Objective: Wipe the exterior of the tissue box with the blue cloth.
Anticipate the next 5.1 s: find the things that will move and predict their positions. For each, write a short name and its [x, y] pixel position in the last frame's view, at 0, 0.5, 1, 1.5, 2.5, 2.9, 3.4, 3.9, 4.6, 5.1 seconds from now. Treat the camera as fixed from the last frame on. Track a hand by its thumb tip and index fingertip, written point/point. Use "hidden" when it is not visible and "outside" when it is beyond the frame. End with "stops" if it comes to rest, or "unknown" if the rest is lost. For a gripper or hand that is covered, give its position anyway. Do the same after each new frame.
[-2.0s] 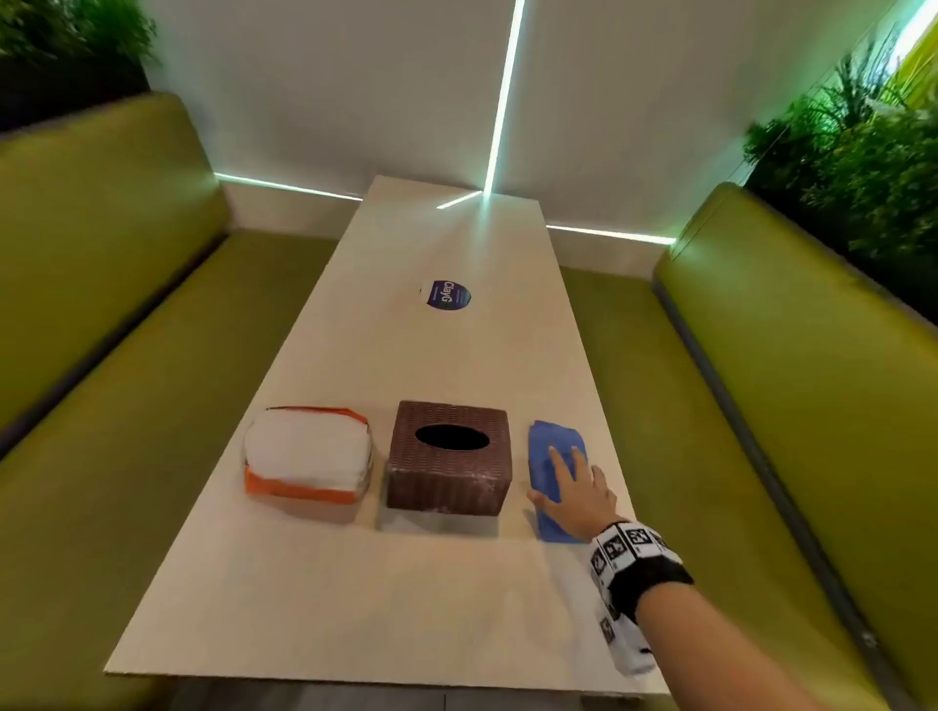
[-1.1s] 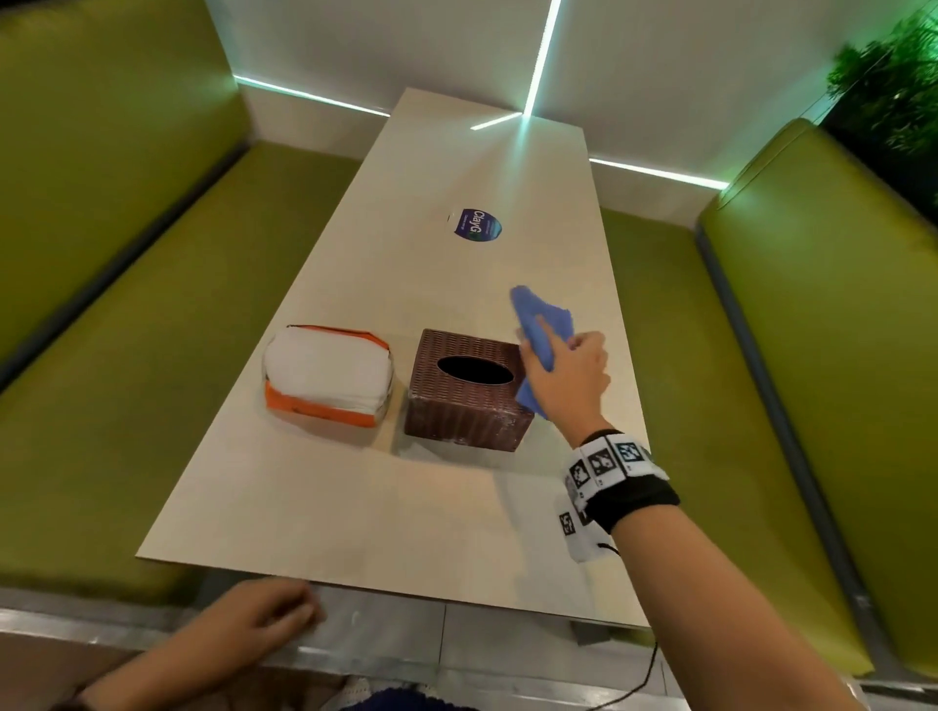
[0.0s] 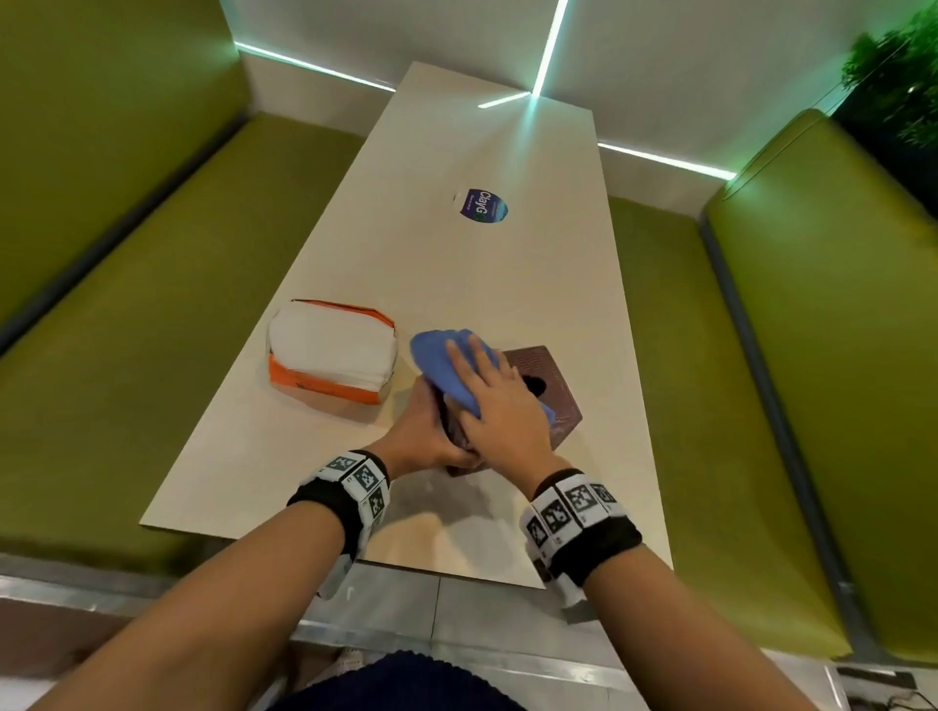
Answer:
blue cloth: [454, 367] [477, 375] [536, 340] [544, 332] [524, 335] [541, 339] [539, 358] [481, 365] [482, 357] [575, 389]
brown woven tissue box: [509, 406] [505, 395] [492, 387] [493, 383] [488, 381] [490, 384] [492, 381] [502, 380] [495, 384] [501, 373]
left hand: [477, 447]/[444, 374] [478, 427]/[440, 368] [480, 428]/[439, 348] [485, 427]/[441, 346] [480, 429]/[443, 342] [473, 434]/[445, 348] [470, 432]/[436, 347] [470, 430]/[428, 346] [471, 436]/[432, 347] [481, 418]/[441, 328]
right hand: [451, 396]/[452, 344] [461, 411]/[475, 374] [535, 358]/[540, 333] [546, 347]/[552, 317] [507, 353]/[520, 321] [537, 359]/[548, 332] [523, 389]/[538, 351] [471, 437]/[486, 353] [499, 392]/[489, 352] [575, 341]/[556, 348]

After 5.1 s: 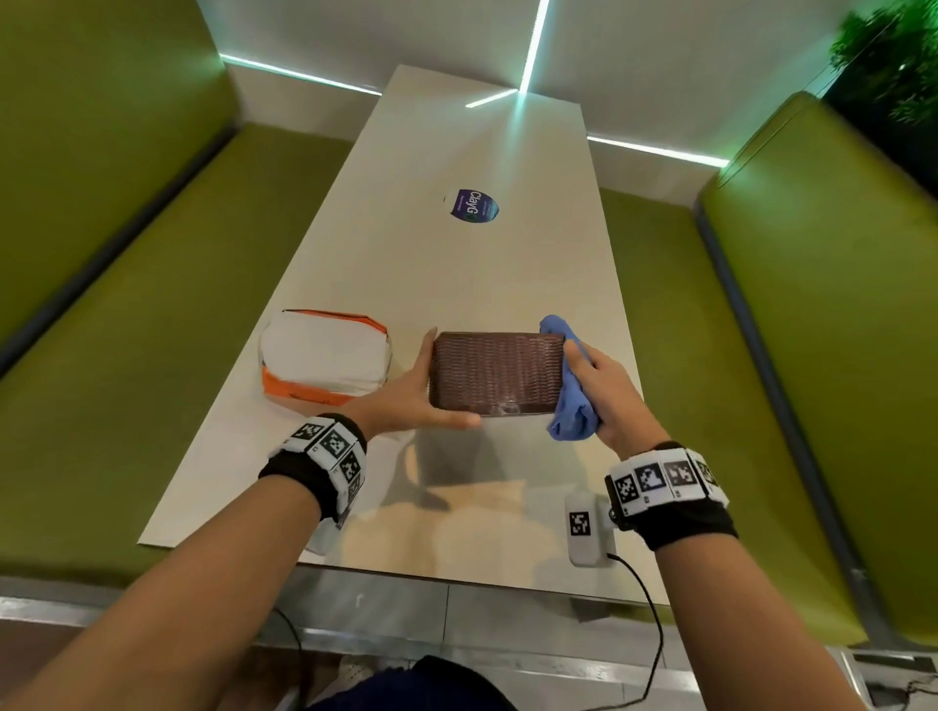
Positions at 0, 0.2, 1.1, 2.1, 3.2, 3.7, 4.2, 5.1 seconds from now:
blue cloth: [570, 387] [568, 384] [442, 349] [521, 322] [453, 350] [582, 356] [566, 461] [456, 305]
brown woven tissue box: [497, 374] [493, 382] [511, 379] [488, 380] [513, 375] [502, 379] [516, 368] [504, 384]
dark brown tissue box lid: hidden [491, 420] [534, 406] [495, 413] [531, 405] [513, 406] [521, 384] [498, 420]
left hand: [476, 421]/[433, 331] [467, 425]/[439, 340] [462, 423]/[448, 386] [471, 424]/[441, 351] [457, 420]/[438, 371] [483, 432]/[444, 356] [486, 431]/[477, 370] [501, 398]/[476, 338]
right hand: [568, 338]/[549, 346] [563, 332]/[547, 351] [454, 392]/[452, 350] [531, 335]/[529, 309] [455, 392]/[447, 344] [599, 326]/[581, 327] [559, 405]/[521, 401] [472, 309]/[462, 298]

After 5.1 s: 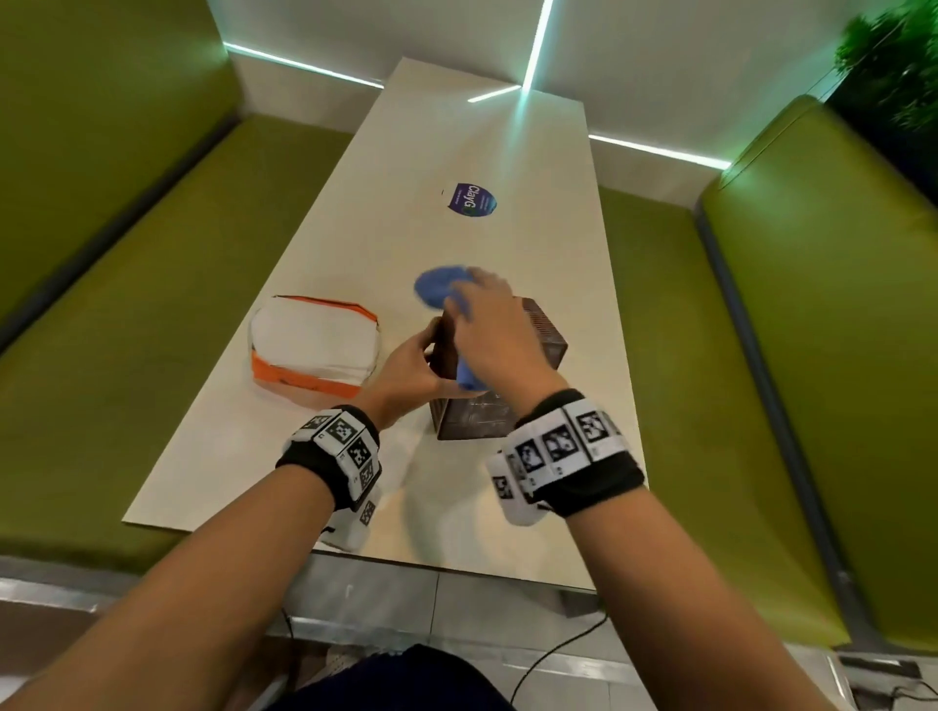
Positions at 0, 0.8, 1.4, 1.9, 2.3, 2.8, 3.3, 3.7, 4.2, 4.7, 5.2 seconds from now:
blue cloth: [444, 293] [517, 307] [431, 307] [485, 300] [571, 332] [561, 389] [581, 373] [514, 273] [461, 279] [458, 301] [482, 319]
brown woven tissue box: [491, 374] [485, 367] [489, 375] [476, 376] [470, 363] [462, 355] [477, 365] [492, 350] [500, 362] [495, 369] [492, 373]
dark brown tissue box lid: [484, 409] [491, 393] [484, 409] [485, 408] [481, 388] [465, 368] [477, 393] [501, 384] [495, 399] [491, 405] [486, 412]
left hand: [487, 387]/[465, 327] [479, 393]/[460, 334] [467, 402]/[449, 344] [477, 415]/[449, 332] [460, 400]/[440, 336] [444, 375]/[443, 342] [457, 376]/[441, 271] [480, 368]/[454, 291] [483, 375]/[461, 319] [480, 390]/[454, 324] [478, 402]/[440, 327]
right hand: [459, 297]/[451, 287] [518, 305]/[522, 310] [427, 322]/[433, 293] [489, 305]/[491, 287] [589, 307]/[556, 315] [517, 384]/[500, 326] [527, 404]/[501, 336] [496, 260]/[521, 174] [468, 292]/[461, 274] [458, 318]/[452, 292] [478, 337]/[474, 312]

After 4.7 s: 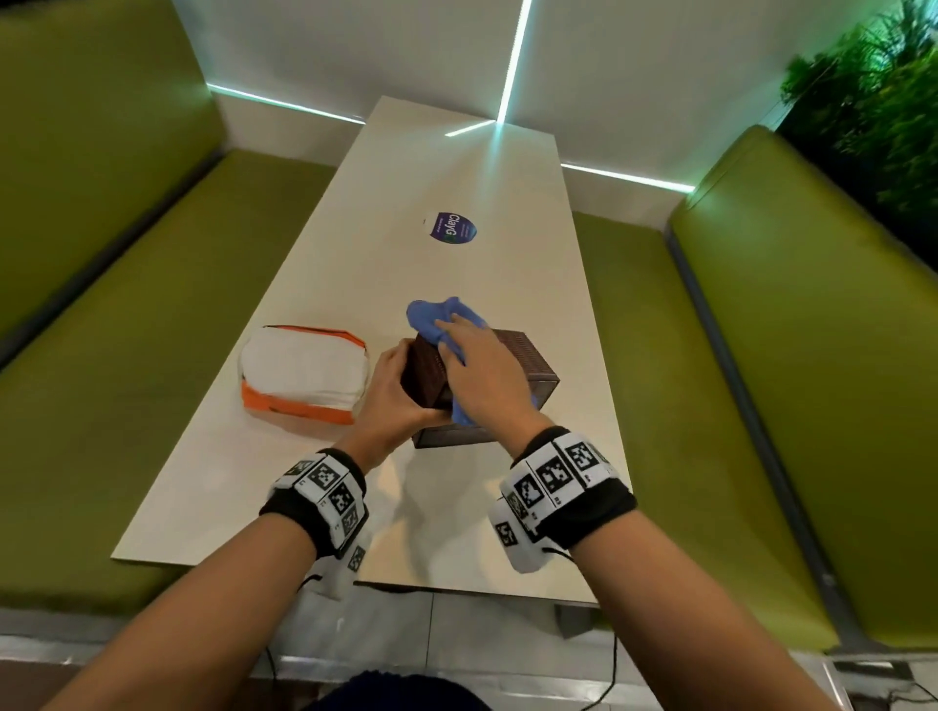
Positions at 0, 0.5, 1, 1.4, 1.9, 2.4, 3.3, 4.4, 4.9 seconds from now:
blue cloth: [443, 325] [466, 341] [431, 342] [555, 382] [520, 438] [563, 347] [471, 335] [483, 327] [510, 377]
brown woven tissue box: [481, 388] [478, 393] [482, 396] [457, 392] [483, 354] [468, 383] [464, 403] [468, 398] [420, 340]
dark brown tissue box lid: [478, 424] [474, 431] [479, 431] [469, 413] [483, 355] [470, 411] [470, 445] [477, 430] [415, 343]
left hand: [467, 410]/[440, 348] [465, 421]/[426, 351] [462, 424]/[432, 356] [446, 412]/[403, 354] [453, 389]/[444, 364] [460, 406]/[429, 332] [487, 419]/[446, 350] [468, 412]/[432, 333] [382, 320]/[404, 320]
right hand: [443, 341]/[437, 317] [463, 359]/[459, 335] [436, 371]/[431, 338] [569, 358]/[557, 343] [496, 400]/[498, 397] [541, 350]/[579, 283] [467, 352]/[460, 330] [490, 310]/[484, 334] [515, 379]/[501, 338]

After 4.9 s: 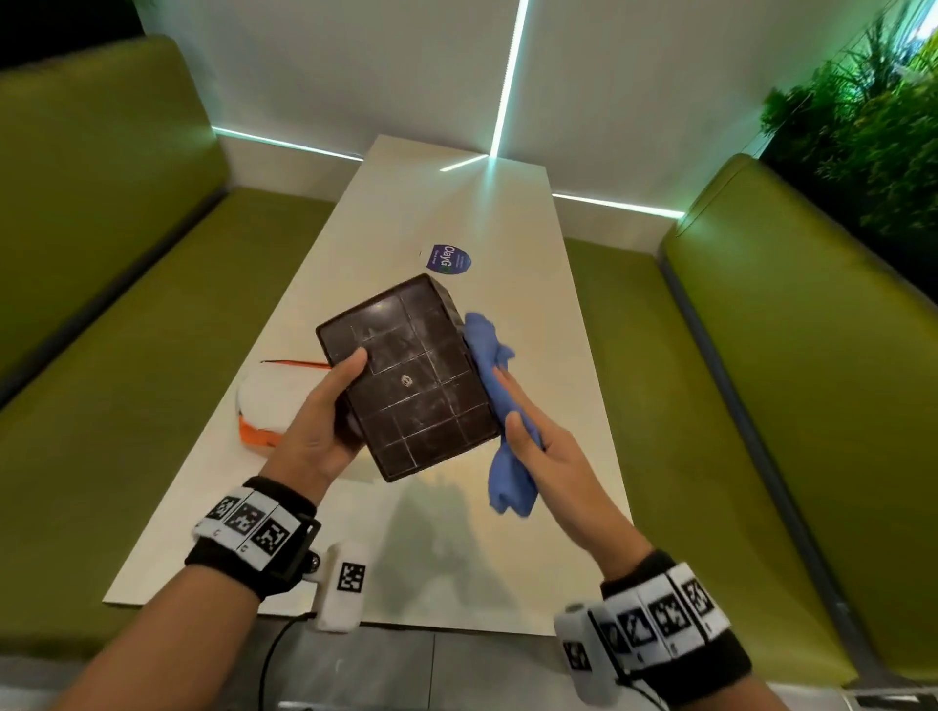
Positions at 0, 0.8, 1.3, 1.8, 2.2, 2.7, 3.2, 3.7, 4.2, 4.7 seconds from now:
blue cloth: [501, 410] [505, 342] [505, 346] [509, 391] [507, 408] [542, 473] [544, 396] [417, 418] [424, 413] [438, 386]
brown woven tissue box: [412, 375] [453, 400] [451, 398] [427, 358] [434, 359] [470, 427] [458, 440] [468, 437] [465, 428] [459, 432]
dark brown tissue box lid: [407, 378] [449, 391] [447, 388] [425, 349] [433, 343] [471, 409] [459, 423] [474, 422] [470, 414] [459, 421]
left hand: [375, 356]/[396, 355] [424, 355]/[443, 363] [419, 356]/[439, 366] [388, 343]/[402, 350] [414, 357]/[420, 358] [442, 488]/[400, 371] [446, 492]/[401, 399] [446, 497]/[425, 424] [438, 471]/[388, 405] [438, 483]/[398, 398]
right hand: [505, 413]/[492, 371] [504, 322]/[498, 289] [507, 319]/[490, 296] [503, 377]/[523, 349] [482, 387]/[509, 344] [534, 418]/[517, 397] [534, 381]/[530, 375] [409, 459]/[410, 410] [411, 454]/[414, 407] [431, 431]/[425, 381]

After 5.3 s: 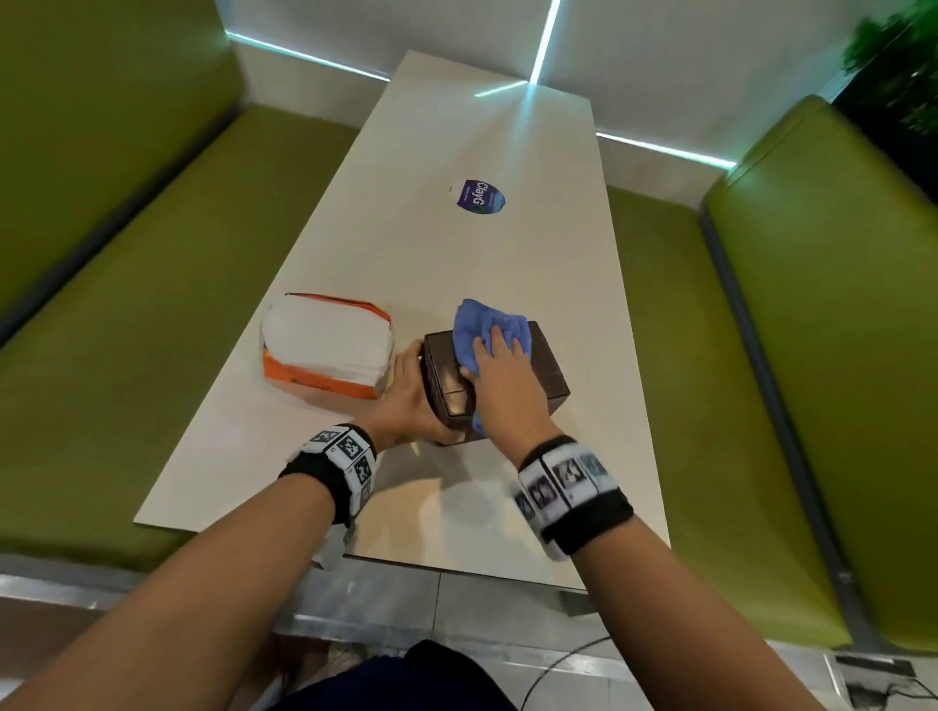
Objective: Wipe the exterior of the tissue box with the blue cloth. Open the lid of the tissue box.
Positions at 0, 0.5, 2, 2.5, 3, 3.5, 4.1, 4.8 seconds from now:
blue cloth: [488, 337] [531, 358] [529, 358] [550, 360] [575, 379] [586, 426] stops
dark brown tissue box lid: [494, 369] [487, 368] [496, 367] [498, 367] [493, 357] [492, 356] [491, 354] [511, 310]
left hand: [469, 431]/[424, 340] [468, 434]/[426, 341] [469, 437]/[426, 340] [467, 439]/[424, 345] [454, 424]/[429, 332] [451, 419]/[432, 327] [446, 420]/[432, 328] [437, 396]/[429, 346]
right hand: [471, 400]/[479, 335] [508, 418]/[524, 355] [533, 337]/[535, 321] [562, 317]/[546, 330] [552, 393]/[558, 365] [508, 408]/[517, 292] [510, 419]/[496, 313] [559, 316]/[548, 308]

